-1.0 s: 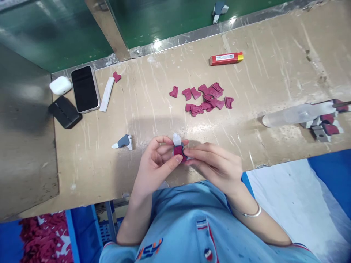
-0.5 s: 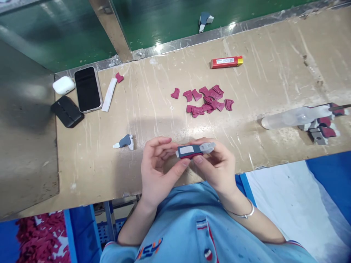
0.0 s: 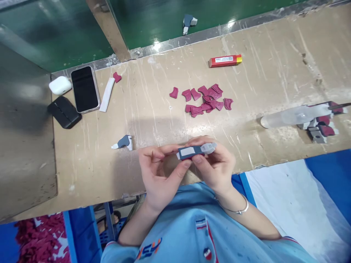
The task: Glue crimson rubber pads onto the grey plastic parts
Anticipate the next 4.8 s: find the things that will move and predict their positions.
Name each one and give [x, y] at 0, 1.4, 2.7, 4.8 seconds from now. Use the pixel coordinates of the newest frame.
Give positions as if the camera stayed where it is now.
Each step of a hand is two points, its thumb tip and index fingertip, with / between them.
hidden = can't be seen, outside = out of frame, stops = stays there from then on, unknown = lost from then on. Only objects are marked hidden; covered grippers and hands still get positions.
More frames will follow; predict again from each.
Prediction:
grey plastic part with crimson pad: [195, 151] [199, 177] [155, 200] [126, 183]
left hand: [189, 160]/[164, 160] [199, 182]/[192, 173] [161, 207]/[131, 219] unknown
right hand: [191, 156]/[188, 149] [197, 185]/[192, 174] [151, 203]/[153, 172] [16, 243]/outside

